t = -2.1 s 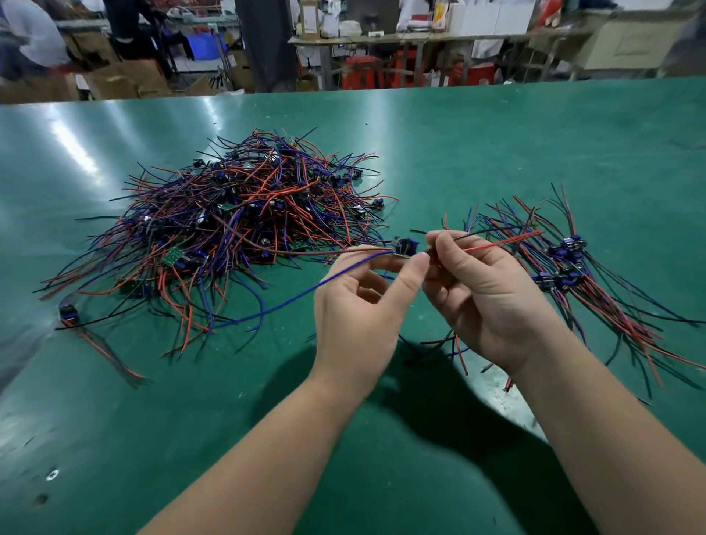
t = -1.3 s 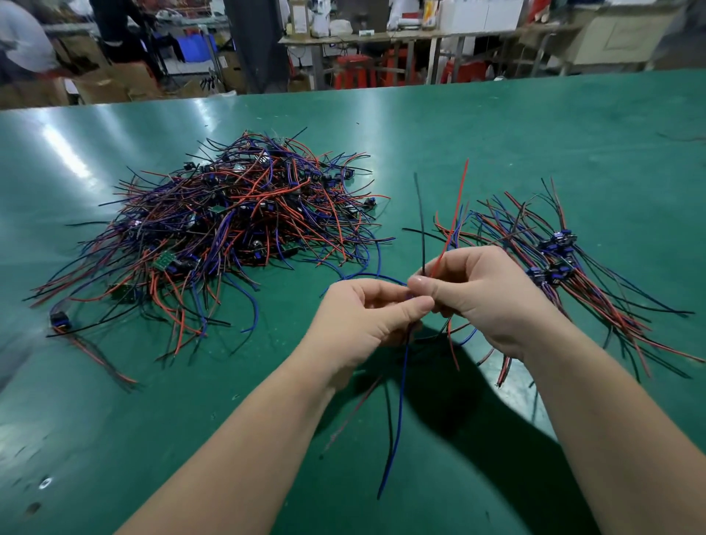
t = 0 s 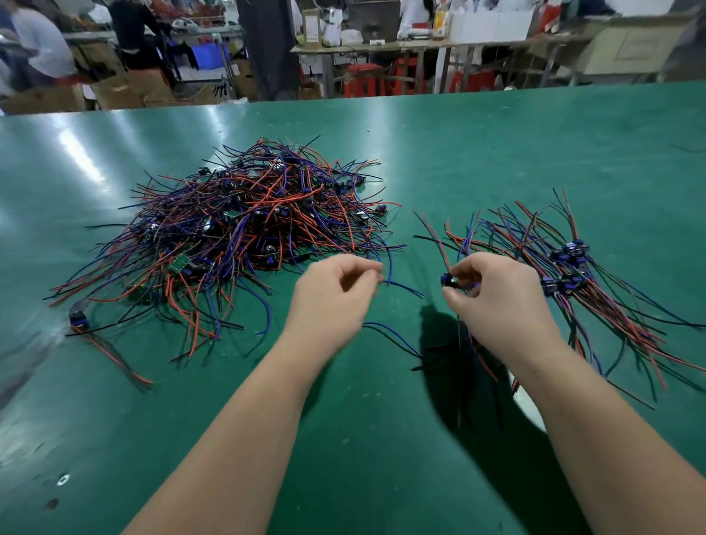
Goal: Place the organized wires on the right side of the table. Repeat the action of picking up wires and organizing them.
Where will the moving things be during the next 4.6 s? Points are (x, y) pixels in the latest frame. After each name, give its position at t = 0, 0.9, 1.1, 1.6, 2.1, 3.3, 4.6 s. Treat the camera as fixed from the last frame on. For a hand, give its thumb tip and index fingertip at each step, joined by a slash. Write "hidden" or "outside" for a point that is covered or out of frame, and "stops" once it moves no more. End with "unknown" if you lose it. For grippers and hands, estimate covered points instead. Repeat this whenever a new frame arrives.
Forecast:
small module with red, black and blue wires: (450, 281) hidden hidden (498, 279) (498, 279) hidden hidden
small module with curved red, black and blue wires: hidden hidden hidden hidden hidden (308, 254) (435, 248)
small module with red, black and blue wires: hidden (311, 220) (356, 244) (367, 299) (319, 279) (316, 289) (316, 289)
left hand: (371, 271)/(385, 268) (331, 224)/(336, 208) (437, 299)/(441, 289) (361, 324)/(377, 286) (298, 293)/(312, 294) (310, 247)/(309, 254) (439, 284)/(445, 258)
right hand: (447, 282)/(449, 271) (433, 251)/(419, 264) (445, 241)/(417, 247) (392, 335)/(398, 317) (438, 301)/(447, 276) (461, 291)/(469, 270) (445, 245)/(450, 258)

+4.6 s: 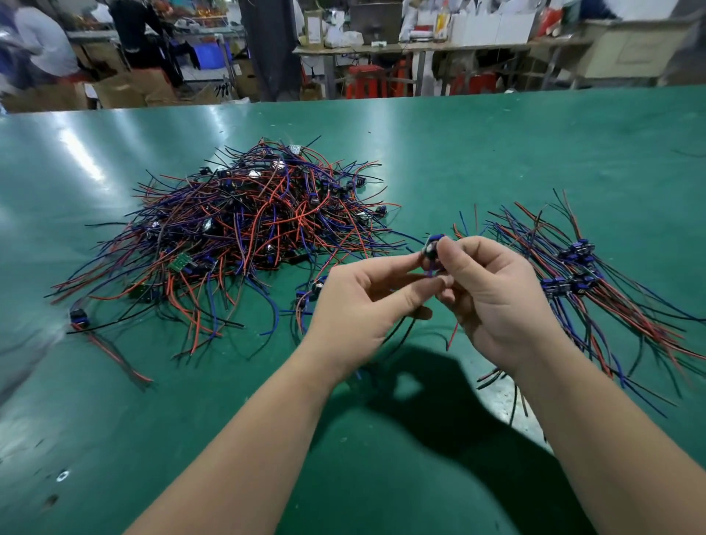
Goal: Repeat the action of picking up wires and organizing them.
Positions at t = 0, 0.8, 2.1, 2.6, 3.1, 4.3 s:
small module with curved red, black and blue wires: (434, 249) (427, 284) (398, 259) (452, 278) (439, 305) (474, 301)
left hand: (438, 286)/(444, 259) (433, 281)/(427, 283) (428, 270)/(396, 255) (414, 271)/(453, 291) (449, 320)/(434, 312) (338, 290)/(322, 261)
right hand: (444, 247)/(449, 259) (431, 264)/(420, 261) (423, 274)/(405, 261) (452, 251)/(446, 255) (450, 255)/(444, 265) (476, 299)/(473, 287)

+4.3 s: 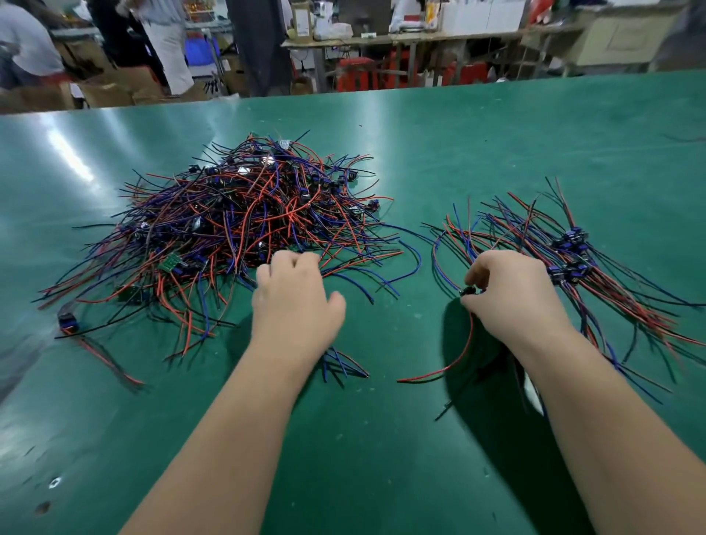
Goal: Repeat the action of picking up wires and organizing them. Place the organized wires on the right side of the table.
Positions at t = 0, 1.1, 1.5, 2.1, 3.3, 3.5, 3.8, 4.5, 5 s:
small module with red, black and blue wires: hidden (377, 239) (419, 284) (437, 362) (448, 263) (426, 286) (426, 333) (382, 278) (465, 277)
left hand: (332, 286)/(315, 257) (371, 253)/(377, 262) (427, 304)/(422, 298) (449, 364)/(444, 355) (417, 292)/(427, 276) (433, 294)/(429, 293) (445, 341)/(428, 329) (389, 260)/(386, 271) (371, 266)/(371, 275)
right hand: (470, 290)/(467, 278) (415, 251)/(406, 256) (412, 265)/(415, 267) (477, 222)/(485, 223) (446, 237)/(446, 240) (423, 270)/(428, 277) (463, 226)/(475, 238) (405, 266)/(414, 237) (454, 269)/(462, 261)

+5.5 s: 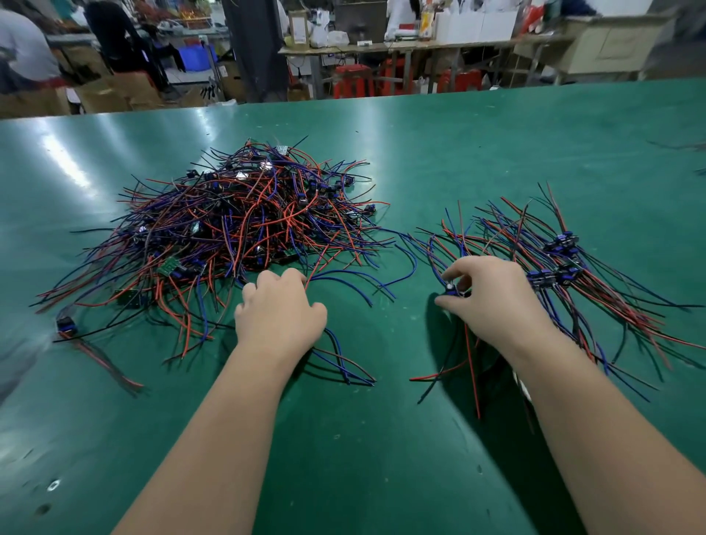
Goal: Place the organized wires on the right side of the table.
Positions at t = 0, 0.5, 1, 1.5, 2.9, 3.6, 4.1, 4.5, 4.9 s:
small module with red, black and blue wires: (453, 291) (485, 281) (477, 284) hidden (468, 279) stops
small module with red, black and blue wires: hidden hidden hidden hidden (424, 328) (388, 250) (416, 290) (421, 334) (425, 364)
left hand: (312, 301)/(299, 276) (306, 295)/(300, 276) (300, 294)/(290, 286) (318, 289)/(288, 301) (437, 335)/(442, 327) (378, 246)/(374, 244) (413, 272)/(416, 281) (437, 334)/(428, 328) (442, 360)/(435, 356)
right hand: (435, 291)/(442, 275) (475, 273)/(478, 277) (482, 273)/(491, 275) (447, 259)/(435, 260) (473, 227)/(485, 232) (401, 278)/(396, 259) (425, 258)/(419, 269) (450, 240)/(461, 250) (475, 230)/(489, 231)

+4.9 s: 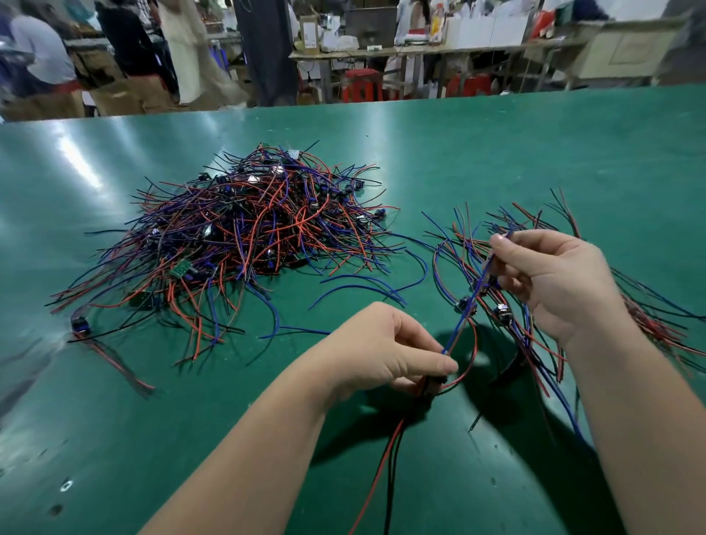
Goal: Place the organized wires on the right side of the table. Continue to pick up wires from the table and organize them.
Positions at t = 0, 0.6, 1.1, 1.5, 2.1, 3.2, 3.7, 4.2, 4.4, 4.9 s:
small module with curved red, black and blue wires: (466, 306) (466, 306) (486, 297) hidden hidden hidden hidden hidden hidden hidden
small module with red, black and blue wires: (438, 373) (420, 333) (420, 320) (408, 299) (477, 289) hidden hidden hidden hidden hidden
small green circuit board with wires: hidden hidden hidden hidden hidden (239, 245) (337, 244) (451, 244) (460, 238) (449, 299)
left hand: (455, 369)/(447, 364) (433, 322)/(425, 325) (428, 304)/(417, 307) (410, 285)/(408, 293) (293, 282)/(280, 262) (243, 224)/(249, 218) (402, 274)/(409, 208) (449, 303)/(443, 250) (429, 270)/(399, 229) (459, 310)/(454, 314)
right hand: (489, 238)/(504, 238) (526, 207)/(511, 223) (469, 289)/(467, 289) (413, 308)/(410, 293) (467, 283)/(471, 291) (449, 270)/(444, 278) (400, 311)/(404, 229) (456, 235)/(441, 229) (476, 228)/(459, 233) (431, 260)/(464, 299)

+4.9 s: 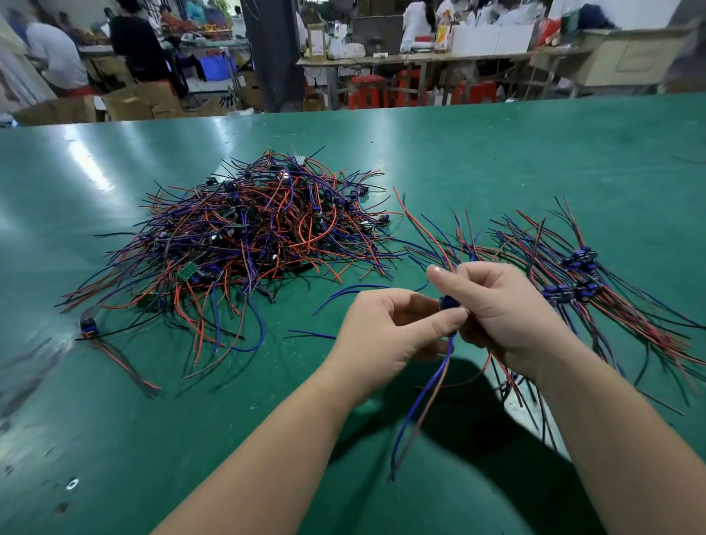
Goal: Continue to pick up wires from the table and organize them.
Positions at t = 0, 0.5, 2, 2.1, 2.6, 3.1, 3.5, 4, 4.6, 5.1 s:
small green circuit board with wires: (450, 304) (432, 302) (428, 269) (453, 262) (436, 345) (440, 369) (396, 304) (486, 259) (496, 303) (490, 301)
left hand: (460, 316)/(455, 320) (441, 310)/(435, 304) (442, 289)/(429, 276) (442, 298)/(442, 287) (456, 344)/(457, 350) (454, 367)/(450, 369) (414, 292)/(408, 302) (379, 269)/(388, 286) (290, 300)/(277, 281) (271, 269)/(265, 243)
right hand: (432, 266)/(465, 305) (428, 282)/(438, 314) (455, 259)/(453, 259) (469, 248)/(465, 252) (458, 276)/(459, 276) (505, 227)/(496, 250) (436, 277)/(445, 255) (482, 265)/(474, 251) (483, 297)/(490, 302) (494, 299)/(488, 305)

